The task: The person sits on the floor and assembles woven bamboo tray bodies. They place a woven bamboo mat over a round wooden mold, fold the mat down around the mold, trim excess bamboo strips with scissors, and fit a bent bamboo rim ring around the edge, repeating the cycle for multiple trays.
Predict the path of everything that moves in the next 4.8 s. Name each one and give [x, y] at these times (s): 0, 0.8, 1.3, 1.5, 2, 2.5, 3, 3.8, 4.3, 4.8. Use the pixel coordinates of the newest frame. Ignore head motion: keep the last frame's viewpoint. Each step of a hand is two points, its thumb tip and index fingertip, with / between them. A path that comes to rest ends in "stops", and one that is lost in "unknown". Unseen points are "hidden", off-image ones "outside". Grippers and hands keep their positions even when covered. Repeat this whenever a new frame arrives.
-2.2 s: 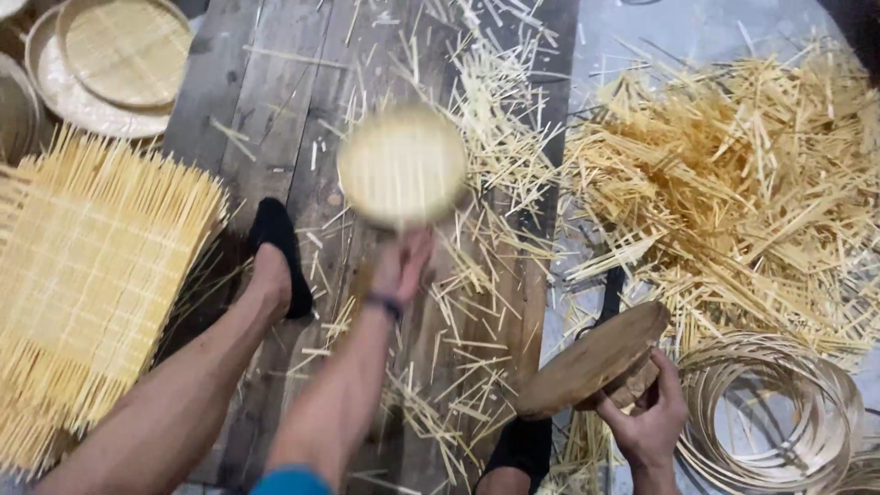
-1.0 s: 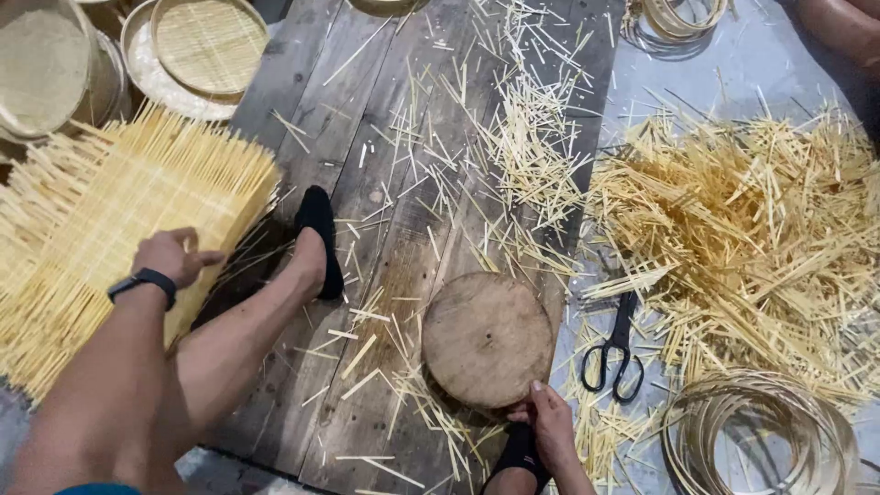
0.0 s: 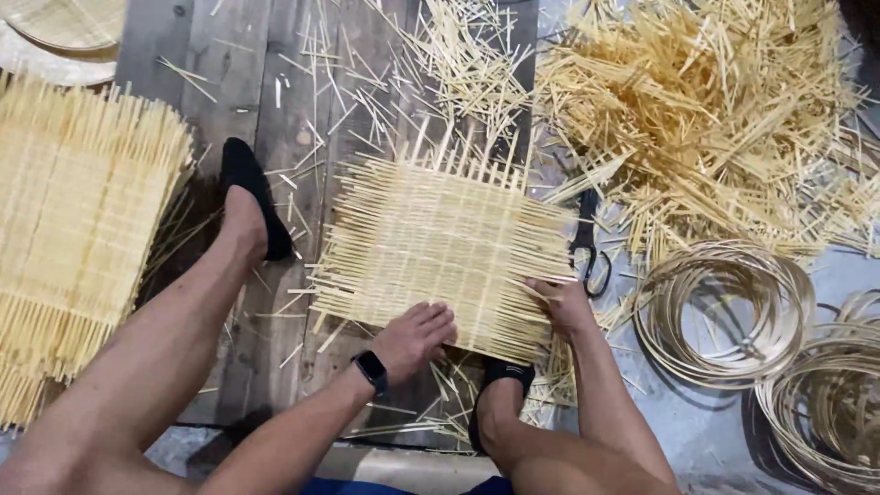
woven bamboo mat: [443, 254] [455, 249] [456, 258] [461, 256] [453, 253] [464, 255] [474, 243] [473, 252] [473, 260] [470, 239]
bamboo rim ring: hidden hidden hidden hidden hidden hidden hidden [877, 382] outside [558, 306]
left hand: [440, 344]/[448, 326] [418, 281]/[393, 246] [421, 288]/[429, 265] [441, 317]/[462, 283] [441, 318]/[459, 270] [446, 310]/[467, 277] [451, 327]/[476, 273] [463, 320]/[471, 277] [474, 300]/[467, 265] [495, 170]/[507, 179]
right hand: [532, 279]/[530, 273] [496, 286]/[521, 263] [493, 293]/[518, 268] [499, 295]/[526, 270] [636, 342]/[686, 336] [673, 363]/[674, 357] [680, 382]/[691, 370] [835, 396]/[832, 380] outside [625, 297]/[652, 241]

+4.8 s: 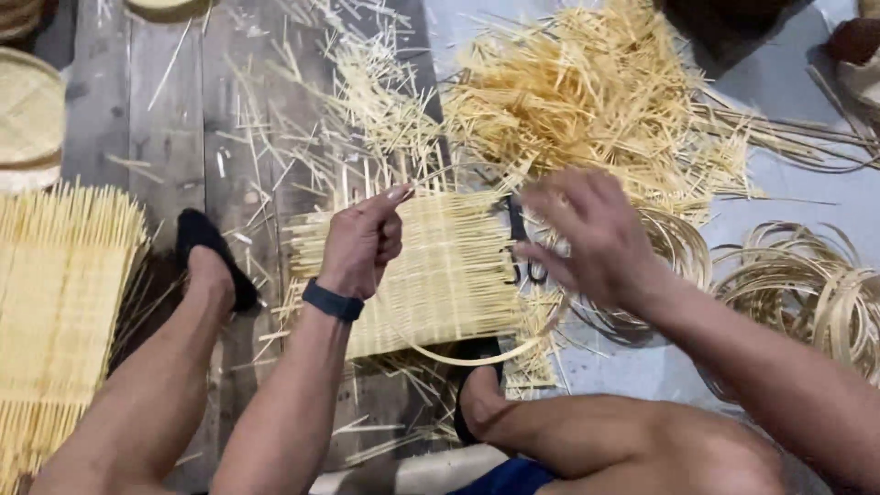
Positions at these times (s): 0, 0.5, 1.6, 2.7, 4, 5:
woven bamboo mat: [410, 272] [410, 272] [410, 272] [410, 272] [410, 272] [408, 221]
bamboo rim ring: [474, 282] [472, 304] [424, 252] [394, 253] [397, 268] [411, 247]
left hand: [395, 189]/[408, 195] [378, 178]/[408, 242] [333, 181]/[324, 213] [334, 268]/[325, 263] [333, 281]/[326, 276] [394, 191]/[393, 186]
right hand: [515, 254]/[516, 204] [409, 247]/[404, 229] [487, 155]/[502, 192] [450, 236]/[457, 230] [456, 246]/[462, 245] [380, 314]/[377, 265]

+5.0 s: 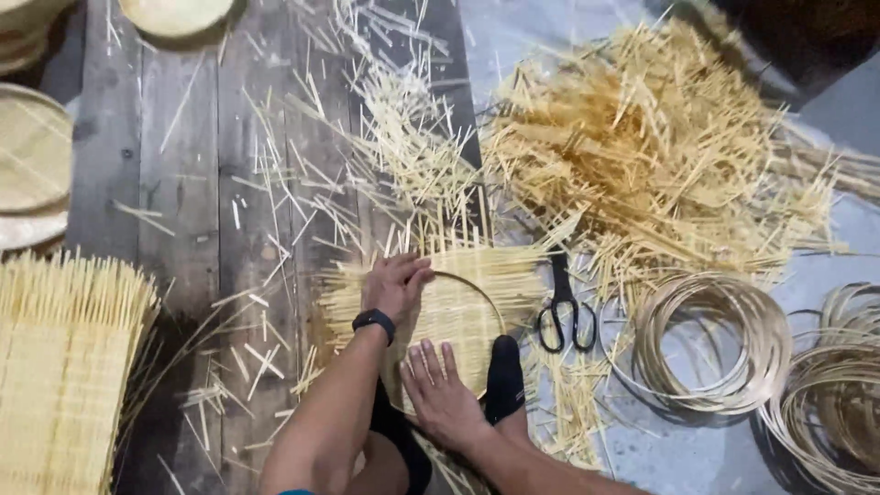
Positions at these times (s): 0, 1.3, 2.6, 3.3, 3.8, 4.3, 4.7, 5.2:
round wooden mold: hidden hidden hidden [446, 307] [413, 315] [403, 311] [406, 323] [409, 318]
woven bamboo mat: [443, 327] [423, 325] [415, 322] [466, 318] [435, 350] [438, 315] [429, 317] [428, 309]
bamboo rim ring: [443, 337] [422, 332] [408, 335] [449, 272] [430, 301] [415, 324] stops
black scissors: [564, 302] [564, 302] [564, 302] [564, 302] [545, 300] [553, 332] [525, 343] [507, 307]
left hand: [425, 272]/[423, 263] [412, 266]/[411, 259] [377, 265]/[364, 289] [434, 292]/[398, 288] [415, 364]/[413, 336] [444, 328]/[422, 268] [460, 319]/[408, 278] [462, 317]/[403, 281]
right hand: [405, 416]/[403, 361] [400, 394]/[397, 347] [452, 266]/[455, 286] [637, 256]/[640, 256] [541, 339]/[559, 324] [540, 368]/[551, 359] [536, 379]/[560, 360] [523, 335]/[543, 324]

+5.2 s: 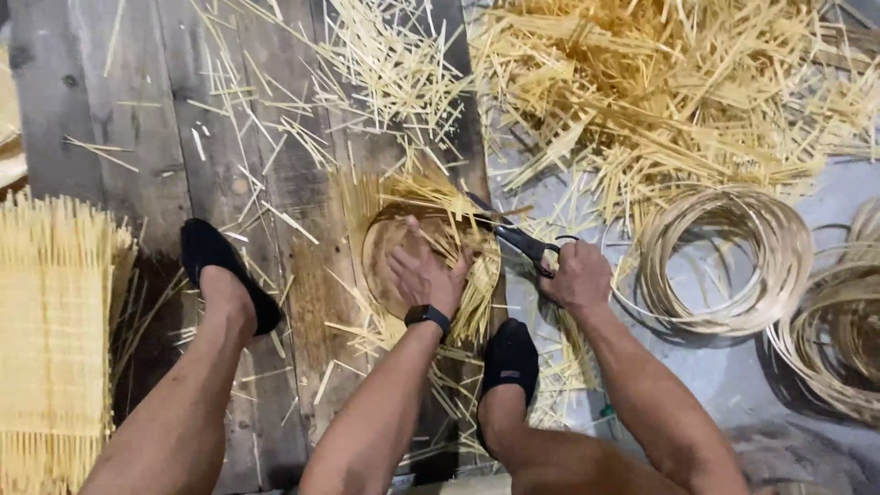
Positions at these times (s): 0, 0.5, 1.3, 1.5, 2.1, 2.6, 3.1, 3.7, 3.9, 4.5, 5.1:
round wooden mold: [415, 257] [429, 266] [433, 263] [434, 266] [431, 281] [430, 273] [430, 283] [432, 292] [435, 291] [428, 274] [431, 281]
woven bamboo mat: [424, 258] [435, 266] [433, 263] [434, 266] [431, 281] [428, 274] [427, 280] [428, 287] [431, 286] [428, 274] [431, 281]
bamboo rim ring: [421, 264] [432, 272] [433, 266] [434, 269] [431, 284] [430, 276] [428, 284] [430, 294] [434, 293] [428, 278] [431, 284]
black scissors: [523, 242] [522, 234] [521, 234] [489, 225] [502, 241] [504, 243] [510, 241] [511, 242] [490, 233] [480, 225] [491, 230]
left hand: [472, 255]/[407, 218] [467, 276]/[429, 230] [474, 289]/[431, 230] [479, 282]/[434, 237] [443, 304]/[451, 261] [447, 297]/[437, 252] [456, 310]/[425, 243] [439, 322]/[454, 253] [437, 325]/[456, 255] [468, 266]/[389, 253] [471, 304]/[419, 247]
right hand: [539, 270]/[562, 259] [543, 259]/[562, 241] [553, 248]/[567, 246] [521, 243]/[543, 226] [546, 264]/[555, 242] [548, 248]/[556, 245] [548, 253]/[558, 249] [548, 252]/[560, 243] [520, 246]/[534, 229] [515, 245]/[537, 226] [528, 249]/[540, 235]

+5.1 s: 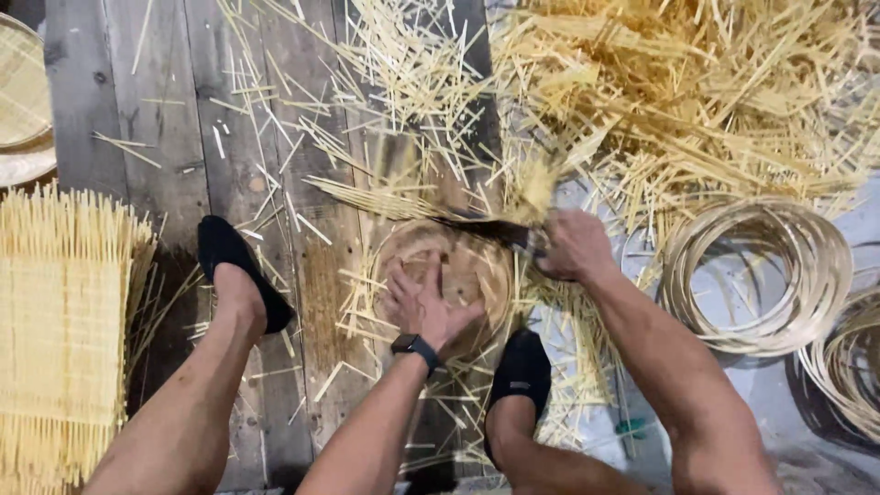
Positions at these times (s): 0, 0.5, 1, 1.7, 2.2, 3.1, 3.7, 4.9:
round wooden mold: [443, 285] [441, 290] [458, 297] [471, 298] [469, 298] [460, 292] [455, 297] [506, 398]
woven bamboo mat: [443, 285] [441, 290] [459, 298] [472, 295] [470, 299] [461, 301] [455, 307] [510, 332]
bamboo rim ring: [443, 287] [441, 293] [459, 299] [472, 293] [470, 299] [461, 301] [455, 307] [510, 335]
black scissors: [506, 234] [504, 216] [608, 229] [609, 244] stops
clump of bamboo offcuts: [392, 202] [435, 185] [535, 186] stops
left hand: [482, 310]/[432, 250] [476, 328]/[446, 256] [448, 282]/[406, 266] [461, 223]/[443, 225] [402, 271]/[395, 271] [434, 327]/[437, 330] [446, 333]/[450, 326] [494, 298]/[476, 278]
right hand: [542, 256]/[556, 242] [544, 240]/[555, 227] [596, 268]/[641, 237] [505, 258]/[514, 258] [523, 294]/[533, 303] [519, 307]/[517, 312] [517, 299]/[513, 306] [511, 314]/[494, 294]

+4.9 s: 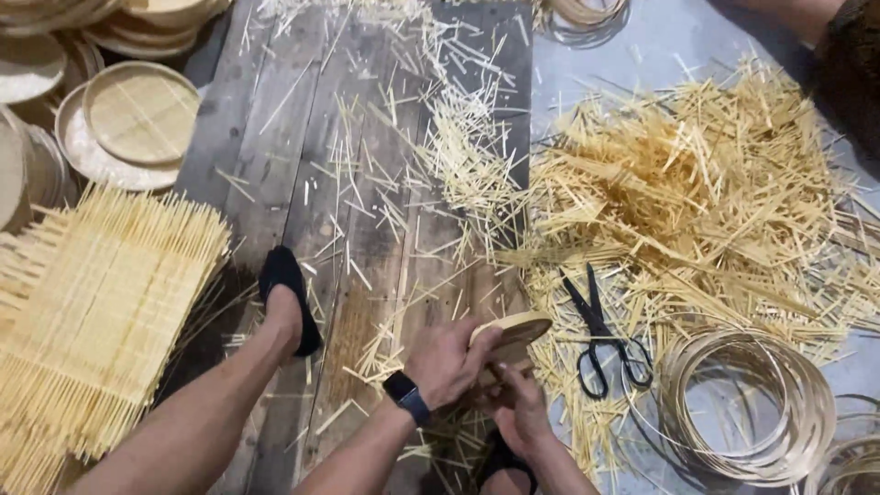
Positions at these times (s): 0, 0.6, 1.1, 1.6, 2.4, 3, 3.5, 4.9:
round wooden mold: [498, 364] [490, 383] [507, 377] [527, 369] [436, 333] [432, 337] hidden hidden
woven bamboo mat: [506, 334] [465, 346] [445, 362] [314, 50] [314, 50] hidden hidden hidden
bamboo rim ring: [506, 337] [465, 349] [445, 362] [314, 50] [314, 50] hidden hidden hidden
woven bamboo mat: [103, 313] [103, 313] [103, 313] [103, 313] [118, 317] [347, 214] [440, 334] [448, 329]
clump of bamboo offcuts: [546, 257] [546, 257] [546, 257] [546, 257] [546, 257] hidden hidden [680, 208]
left hand: [496, 330]/[483, 322] [450, 331]/[461, 336] [420, 413]/[423, 405] [463, 308]/[447, 309] [190, 343]/[150, 328] [337, 312]/[351, 293] [425, 391]/[420, 376] [415, 355]/[411, 329]
right hand: [506, 371]/[494, 357] [522, 386]/[513, 382] unknown

